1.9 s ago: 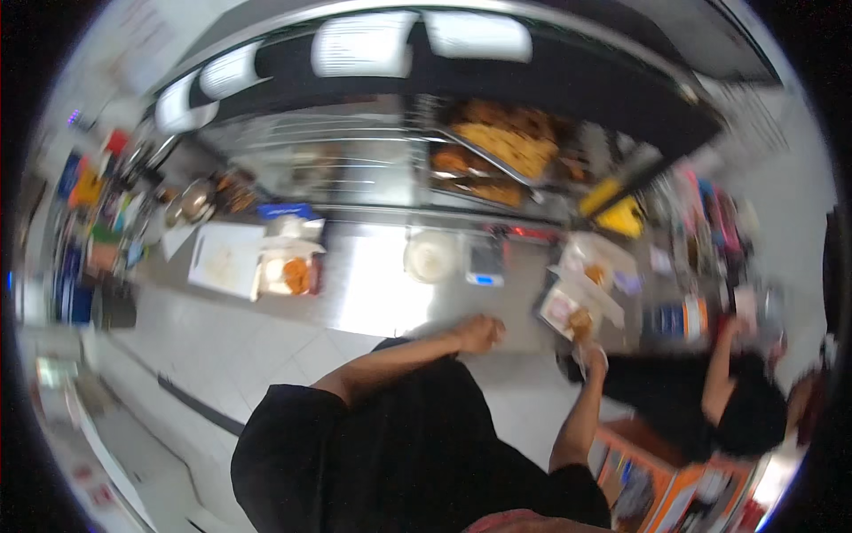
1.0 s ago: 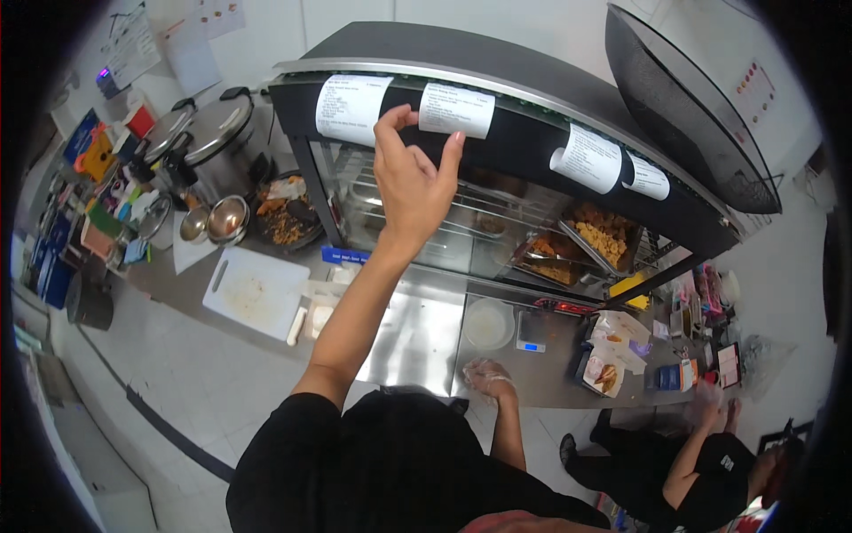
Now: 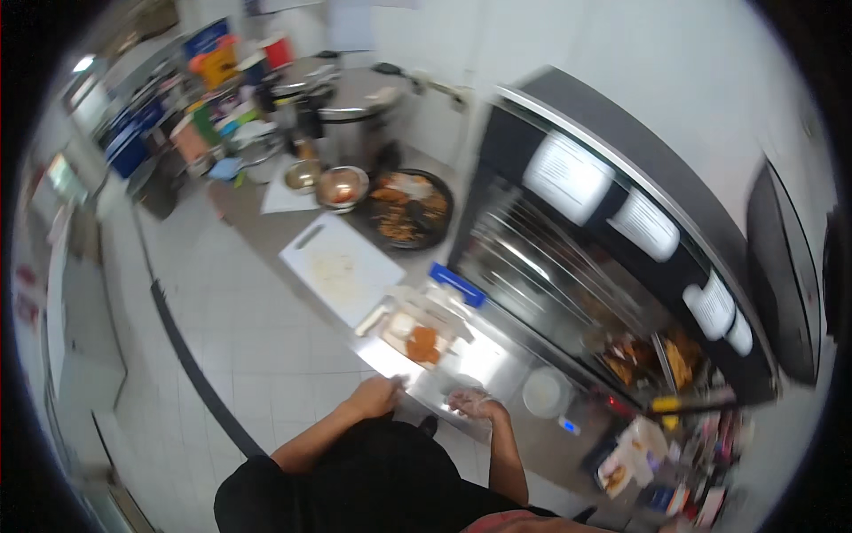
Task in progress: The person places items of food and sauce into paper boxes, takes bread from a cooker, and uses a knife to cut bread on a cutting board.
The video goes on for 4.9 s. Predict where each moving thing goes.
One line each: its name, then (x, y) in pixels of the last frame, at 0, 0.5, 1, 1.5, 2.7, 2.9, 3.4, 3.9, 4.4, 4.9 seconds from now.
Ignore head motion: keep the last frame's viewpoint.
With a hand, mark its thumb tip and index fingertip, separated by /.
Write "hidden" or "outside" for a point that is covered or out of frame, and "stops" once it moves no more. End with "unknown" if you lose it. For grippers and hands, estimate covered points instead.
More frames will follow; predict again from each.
white and green paper box: hidden hidden (241, 103) (241, 103) (256, 120) (251, 116) (255, 114) (214, 110) (245, 206) (265, 222)
left hand: (399, 396)/(395, 387) (286, 392)/(283, 397) (223, 349)/(224, 359) (219, 117)/(218, 116) (259, 124)/(263, 125) (257, 122)/(258, 124) (259, 110)/(258, 113) (216, 102)/(211, 108) (201, 179)/(210, 183) (312, 110)/(320, 97)
right hand: (447, 403)/(446, 403) (281, 319)/(287, 327) (234, 233)/(238, 240) (223, 145)/(224, 146) (260, 131)/(268, 131) (254, 125)/(262, 124) (258, 133)/(263, 133) (199, 115)/(225, 106) (243, 234)/(258, 235) (269, 232)/(283, 242)

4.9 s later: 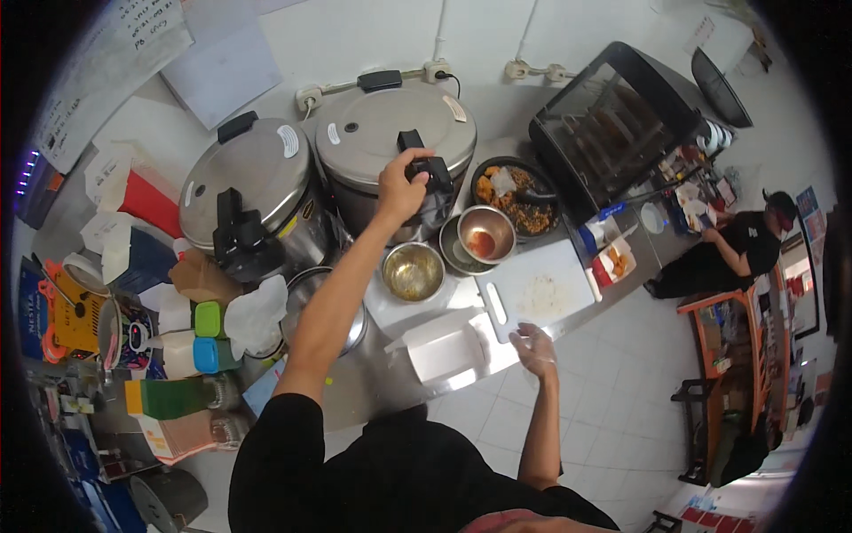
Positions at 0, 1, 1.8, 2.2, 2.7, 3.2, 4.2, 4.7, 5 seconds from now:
white and green paper box: (441, 348) (441, 348) (441, 348) (445, 349) (483, 325) (641, 291) (639, 253) stops
rice cooker lid: (395, 129) (444, 39) (389, 147) (399, 129) stops
white wrapped rice ball: hidden (401, 178) (551, 289) (561, 421) (618, 385) (647, 292) (637, 258) hidden hidden
blue paper box with rice and sauce cup: (603, 228) (603, 228) (603, 228) (603, 228) (603, 228) (603, 228) (603, 228) (603, 228) (585, 235)
left hand: (427, 176)/(430, 150) outside (438, 182)/(431, 149) (420, 359)/(408, 365) (472, 337)/(449, 334) (634, 284)/(625, 288) (626, 266)/(619, 272) (590, 267)/(581, 274) (592, 269)/(586, 277)
right hand: (512, 337)/(524, 325) (400, 199)/(404, 191) (544, 297)/(558, 274) (563, 413)/(559, 416) (628, 390)/(627, 372) (653, 290)/(661, 286) (647, 252)/(646, 252) (590, 223)/(591, 228) (576, 237)/(577, 242)

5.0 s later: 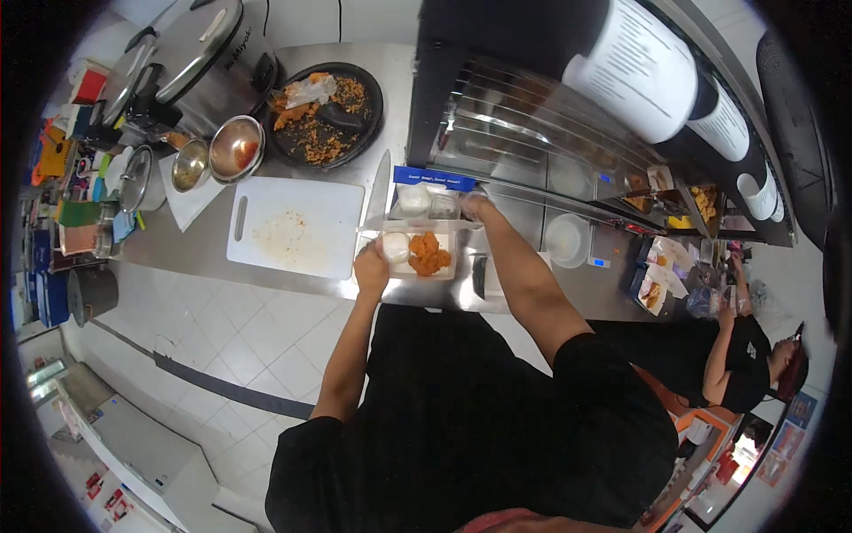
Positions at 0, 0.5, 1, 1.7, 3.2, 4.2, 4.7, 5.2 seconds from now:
paper box with orange chicken and rice: (418, 252) (383, 270) (321, 274) (557, 330) (582, 283) stops
blue paper box with rice and sauce cup: (431, 197) (436, 198) (444, 210) (599, 294) (625, 282) stops
printed order receipt: (639, 73) (639, 73) (639, 73) (639, 73) (639, 73) (678, 306) (673, 316) (584, 276)
left hand: (380, 240)/(379, 247) (337, 257)/(342, 267) (265, 270)/(271, 272) (525, 298)/(513, 303) (605, 259)/(601, 252) (650, 335)/(676, 285) (650, 340)/(673, 298) (583, 293)/(579, 291)
right hand: (451, 199)/(456, 206) (468, 203)/(465, 201) (476, 204)/(472, 205) (613, 290)/(610, 288) (579, 346)/(577, 347) (568, 342)/(566, 343) (555, 371)/(555, 370) (563, 356)/(559, 355)

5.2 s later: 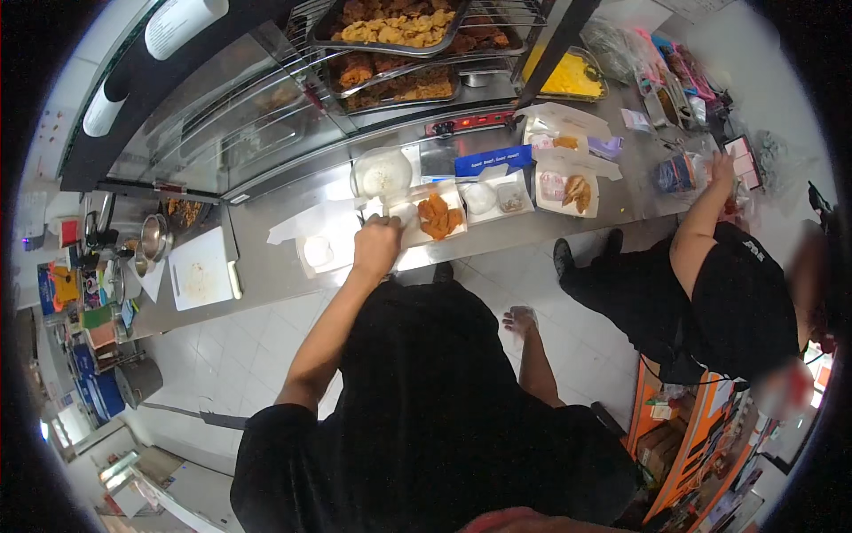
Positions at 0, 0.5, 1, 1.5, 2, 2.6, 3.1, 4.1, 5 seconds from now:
sliding glass door: (246, 133) (246, 133) (246, 133) (246, 133) (239, 129) (237, 129) (240, 128) (337, 77) (283, 88)
left hand: (397, 230)/(393, 229) (410, 204)/(404, 209) (384, 254)/(377, 242) (311, 275)/(293, 271) (188, 196)/(172, 198) (183, 179)/(167, 184) (189, 176)/(172, 180) (304, 140)/(261, 117) (232, 277)/(234, 267)
right hand: (510, 307)/(506, 308) (515, 318)/(510, 319) (507, 319)/(504, 319) (498, 284)/(493, 288) (464, 310)/(458, 311) (436, 225)/(434, 227) (435, 24)/(430, 48) (369, 236)/(381, 240) (262, 104)/(278, 94)

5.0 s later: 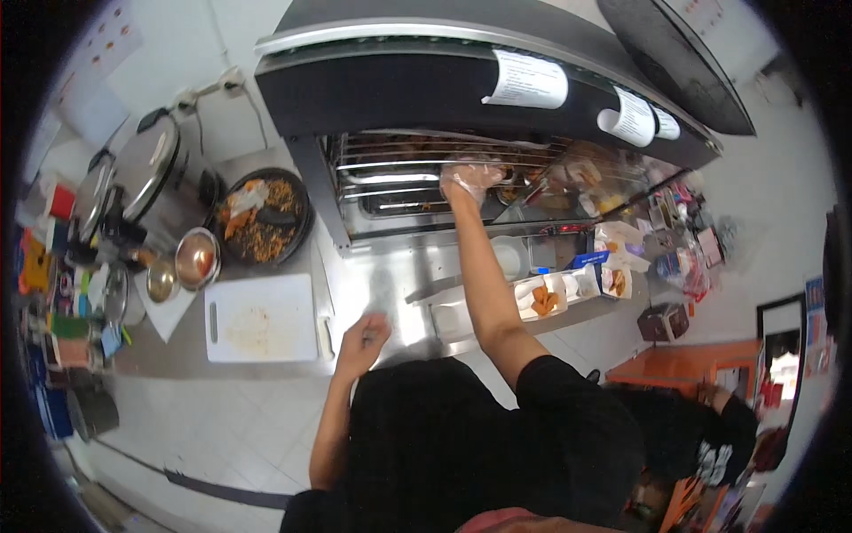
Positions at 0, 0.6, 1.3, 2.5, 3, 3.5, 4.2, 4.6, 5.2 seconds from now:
metal tray of fried chicken: (433, 149) (433, 149) (433, 149) (423, 169) (420, 196) (421, 205) (410, 197) (413, 187) (410, 176)
fried chicken piece: hidden hidden hidden hidden (464, 182) (464, 182) (453, 191) (492, 282) (470, 303)
left hand: (386, 333)/(381, 322) (369, 307)/(368, 297) (377, 338)/(374, 332) (376, 328)/(376, 322) (381, 259)/(384, 261) (417, 238)/(424, 248) (386, 215)/(394, 226) (378, 229)/(386, 236) (358, 214)/(363, 216)
right hand: (446, 165)/(457, 162) (448, 159)/(461, 155) (435, 189)/(442, 169) (413, 178)/(409, 186) (460, 209)/(460, 220) (476, 199)/(489, 199) (449, 200)/(459, 182) (490, 285)/(497, 271) (464, 303)/(462, 303)

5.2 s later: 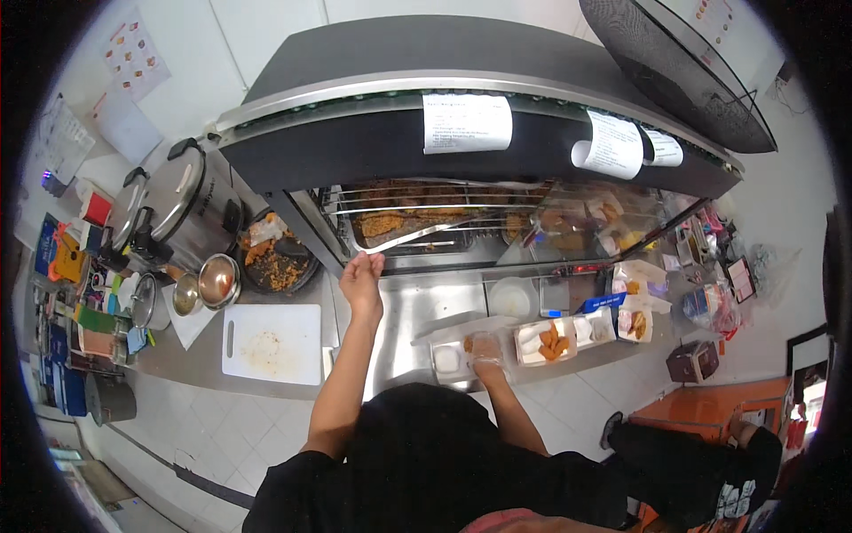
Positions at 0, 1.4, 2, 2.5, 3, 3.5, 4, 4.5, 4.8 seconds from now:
metal tray of fried chicken: (413, 220) (400, 202) hidden hidden hidden hidden hidden hidden hidden
black stone pestle: (292, 249) (292, 249) (306, 243) (284, 238) (466, 368) (480, 359) (471, 348) (480, 350) (486, 345)
left hand: (364, 254)/(370, 256) (334, 292)/(342, 286) (297, 484)/(300, 486) (296, 450)/(300, 449) (389, 385)/(388, 386) (439, 357)/(429, 344) (439, 366)/(435, 353) (441, 359)/(437, 348) (441, 360)/(436, 348)
right hand: (474, 346)/(472, 346) (390, 330)/(397, 321) (305, 254)/(315, 243) (278, 252)/(304, 242) (456, 374)/(476, 365) (479, 366)/(495, 359) (473, 353)/(492, 346) (478, 357)/(490, 341) (477, 346)/(500, 339)

